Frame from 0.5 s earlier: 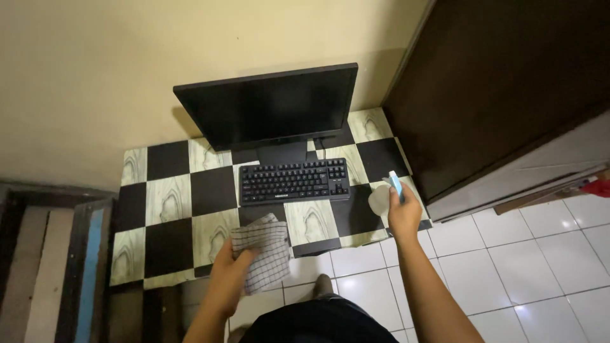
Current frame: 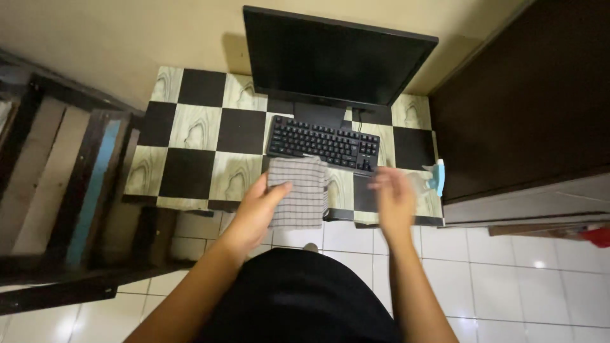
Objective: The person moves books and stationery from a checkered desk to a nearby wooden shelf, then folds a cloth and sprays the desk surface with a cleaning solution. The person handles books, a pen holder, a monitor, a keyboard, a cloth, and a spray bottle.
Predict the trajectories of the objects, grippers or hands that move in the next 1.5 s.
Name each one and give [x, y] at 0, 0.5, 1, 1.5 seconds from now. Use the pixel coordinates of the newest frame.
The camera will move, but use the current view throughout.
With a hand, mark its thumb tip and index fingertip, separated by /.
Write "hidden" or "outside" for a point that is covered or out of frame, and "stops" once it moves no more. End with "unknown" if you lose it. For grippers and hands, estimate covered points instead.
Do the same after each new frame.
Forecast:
gray checked cloth: [297, 192] [271, 208] [239, 228] [247, 191]
left hand: [289, 186]/[295, 175] [259, 210]/[259, 195] [214, 238]/[216, 224] [185, 209]/[176, 196]
right hand: [386, 181]/[386, 170] [281, 209]/[277, 194] [245, 195]/[241, 186] [285, 198]/[299, 189]

